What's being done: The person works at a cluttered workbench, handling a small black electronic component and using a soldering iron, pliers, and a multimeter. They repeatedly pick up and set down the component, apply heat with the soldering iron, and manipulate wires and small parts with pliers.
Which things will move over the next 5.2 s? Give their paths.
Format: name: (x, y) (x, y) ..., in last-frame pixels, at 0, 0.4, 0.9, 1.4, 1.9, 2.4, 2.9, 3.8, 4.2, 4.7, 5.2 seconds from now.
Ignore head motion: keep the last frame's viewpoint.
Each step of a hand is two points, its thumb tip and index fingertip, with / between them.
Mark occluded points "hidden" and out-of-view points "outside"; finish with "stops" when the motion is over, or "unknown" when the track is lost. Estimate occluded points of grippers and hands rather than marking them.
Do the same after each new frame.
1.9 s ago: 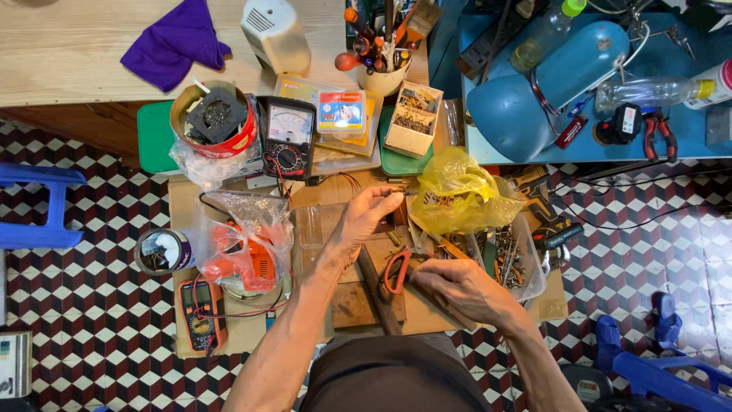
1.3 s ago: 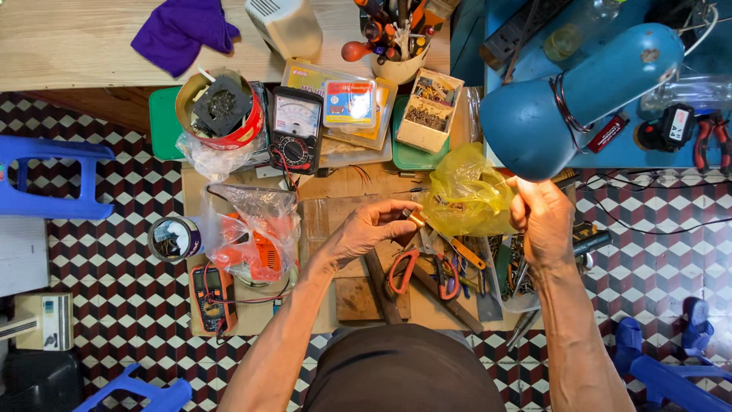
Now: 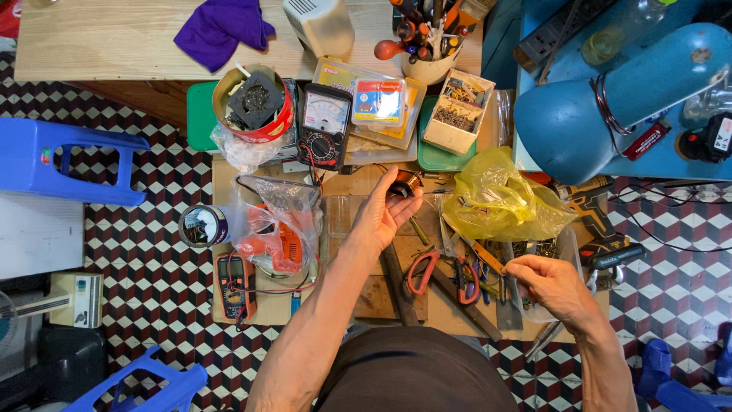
small black spool of copper wire: (404, 187) (412, 192) (412, 201) (407, 197) (410, 201) (367, 207) (340, 226) (429, 241) (370, 224) (344, 244) (348, 251)
thin copper wire strand: (463, 235) (493, 233) (531, 222) hidden hidden hidden hidden (455, 242) (435, 235) (438, 233) (441, 230)
left hand: (393, 169)/(403, 181) (411, 179)/(400, 181) (421, 209)/(417, 189) (409, 210)/(409, 187) (412, 212)/(410, 190) (377, 216)/(372, 194) (347, 235)/(345, 217) (440, 254)/(443, 229) (378, 225)/(380, 208) (351, 237)/(341, 230) (419, 248)/(411, 219)
right hand: (513, 267)/(505, 274) (583, 261)/(567, 264) (677, 246)/(661, 251) (677, 263)/(664, 270) (696, 256)/(680, 271) outside outside (466, 250)/(459, 242) (497, 253)/(499, 247) (477, 244)/(481, 237) (454, 249)/(459, 240)

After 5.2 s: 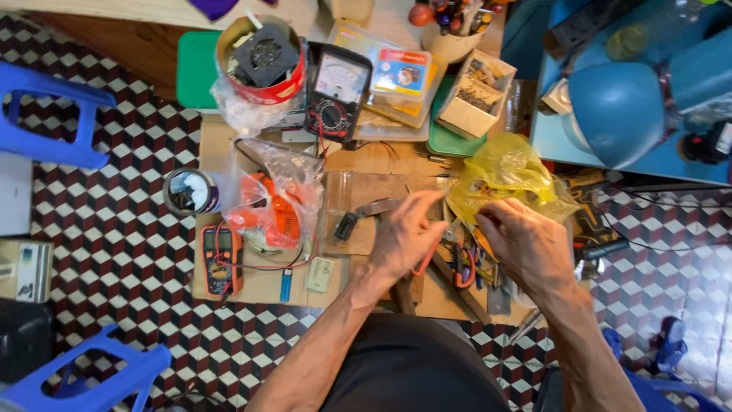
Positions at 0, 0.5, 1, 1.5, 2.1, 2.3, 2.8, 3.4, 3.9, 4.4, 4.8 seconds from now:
thin copper wire strand: (461, 204) (601, 241) (591, 230) (578, 216) (521, 171) (509, 163) (474, 162) (552, 216) (552, 227) (563, 233) (571, 238)
left hand: (433, 223)/(425, 192) (411, 157)/(411, 163) (399, 179)/(388, 109) (544, 205)/(546, 205) (393, 104)/(394, 105) (362, 81)/(360, 80) (312, 61)/(309, 66) (545, 226)/(554, 209) (485, 211)/(492, 201) (514, 274)/(531, 251) (548, 237)/(540, 236)
right hand: (477, 221)/(481, 214) outside (730, 307)/(723, 302) (612, 234)/(597, 228) (665, 242)/(646, 244) (676, 245)/(659, 248) (671, 251)/(653, 250) (569, 223)/(558, 218) (623, 258)/(604, 257) (533, 267)/(520, 262) (603, 247)/(583, 247)

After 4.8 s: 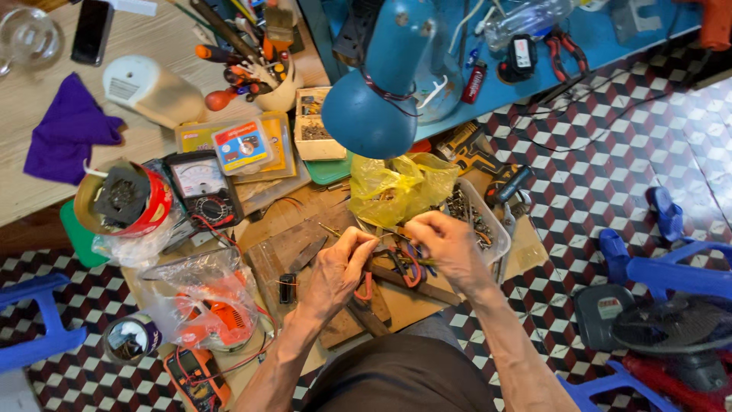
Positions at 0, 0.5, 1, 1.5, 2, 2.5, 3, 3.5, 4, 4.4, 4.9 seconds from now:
green-handled utility knife: (446, 228) (446, 228) (451, 212) (404, 236) (385, 225) (389, 220) (393, 220) (402, 214) (389, 223) stops
thin copper wire strand: (391, 232) (352, 180) (360, 175) (363, 174) (357, 174) (362, 179) (368, 180) (362, 181) (354, 181) (351, 177) hidden
left hand: (369, 244)/(370, 243) (343, 183)/(348, 188) (348, 175)/(357, 186) (354, 176)/(353, 177) (350, 178)/(350, 180) (350, 180)/(360, 183) (354, 181)/(364, 184) (348, 185)/(358, 189) (347, 184)/(353, 188) (345, 180)/(348, 184) (345, 183)/(340, 180)
right hand: (414, 227)/(409, 230) (430, 215)/(445, 201) (443, 216)/(452, 201) (395, 208)/(379, 197) (372, 187)/(359, 172) (377, 184)/(358, 174) (383, 182)/(363, 174) (393, 174)/(383, 178) (372, 197)/(359, 181) (366, 197)/(356, 178) (367, 195)/(354, 177)

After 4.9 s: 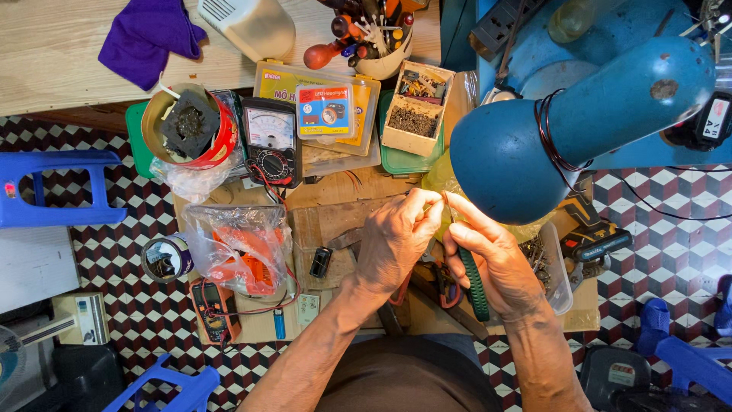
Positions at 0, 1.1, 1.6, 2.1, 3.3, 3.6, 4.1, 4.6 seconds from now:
green-handled utility knife: (471, 272) (483, 274) (489, 273) (489, 282) (500, 281) (485, 297) (486, 284) (479, 276)
thin copper wire strand: hidden (450, 208) (454, 213) (450, 211) (451, 199) (449, 213) (436, 192) (451, 215)
left hand: (438, 208)/(433, 202) (434, 201)/(441, 211) (437, 211)/(445, 218) (432, 208)/(431, 220) (434, 209)/(431, 207) (433, 233)/(437, 216) (424, 205)/(424, 192) (435, 215)/(447, 227)
right hand: (459, 230)/(445, 195) (464, 240)/(450, 200) (480, 239)/(456, 211) (480, 244)/(459, 208) (495, 231)/(463, 204) (478, 243)/(449, 214) (478, 238)/(454, 210) (478, 241)/(451, 207)

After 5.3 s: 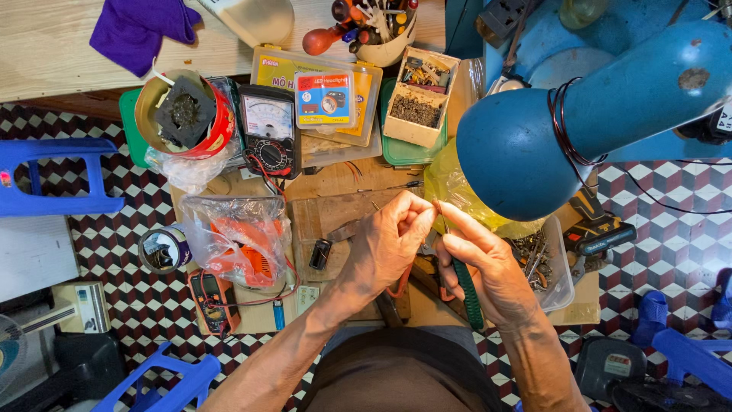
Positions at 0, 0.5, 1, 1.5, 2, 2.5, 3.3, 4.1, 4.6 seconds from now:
green-handled utility knife: (464, 280) (476, 278) (486, 282) (479, 289) (486, 284) (497, 280) (497, 275) (475, 283) (484, 283)
thin copper wire strand: (437, 207) (444, 214) (444, 214) (441, 218) (443, 215) (442, 218) (440, 227) (429, 223) (437, 231)
left hand: (431, 213)/(427, 215) (433, 217)/(429, 216) (434, 225)/(432, 221) (423, 241)/(431, 222) (423, 235)/(429, 224) (428, 221)/(426, 221) (420, 219)/(429, 230) (413, 219)/(422, 230) (417, 223)/(423, 237)
right hand: (453, 239)/(441, 204) (471, 237)/(442, 208) (480, 238)/(457, 208) (464, 242)/(442, 215) (475, 237)/(451, 208) (486, 233)/(461, 203) (486, 236)/(458, 205) (455, 256)/(431, 219) (475, 249)/(443, 220)

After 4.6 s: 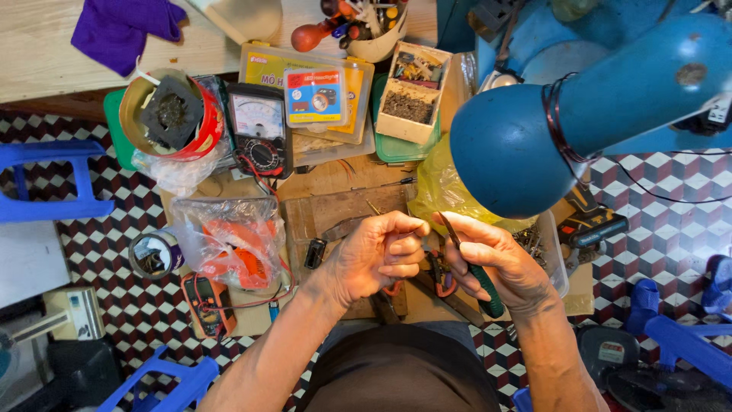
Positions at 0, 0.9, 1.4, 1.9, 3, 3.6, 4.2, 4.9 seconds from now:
green-handled utility knife: (479, 277) (521, 270) (521, 270) (521, 270) hidden hidden hidden hidden
orange soldering gun: hidden outside outside hidden (480, 81) (465, 125) (465, 118) (475, 132)
two-compartment box of screws: (413, 93) (413, 93) (413, 93) (413, 93) (413, 93) (439, 69) (432, 76) (432, 76)
thin copper wire strand: (431, 227) hidden hidden hidden hidden hidden (395, 163) (396, 174)
left hand: (412, 219)/(418, 233) (405, 196)/(403, 191) (371, 219)/(369, 216) (408, 229)/(408, 221) (377, 161)/(389, 164) (388, 48)/(400, 64) (379, 158)/(386, 163) (377, 177)/(387, 182)
right hand: (469, 244)/(438, 215) outside outside unknown

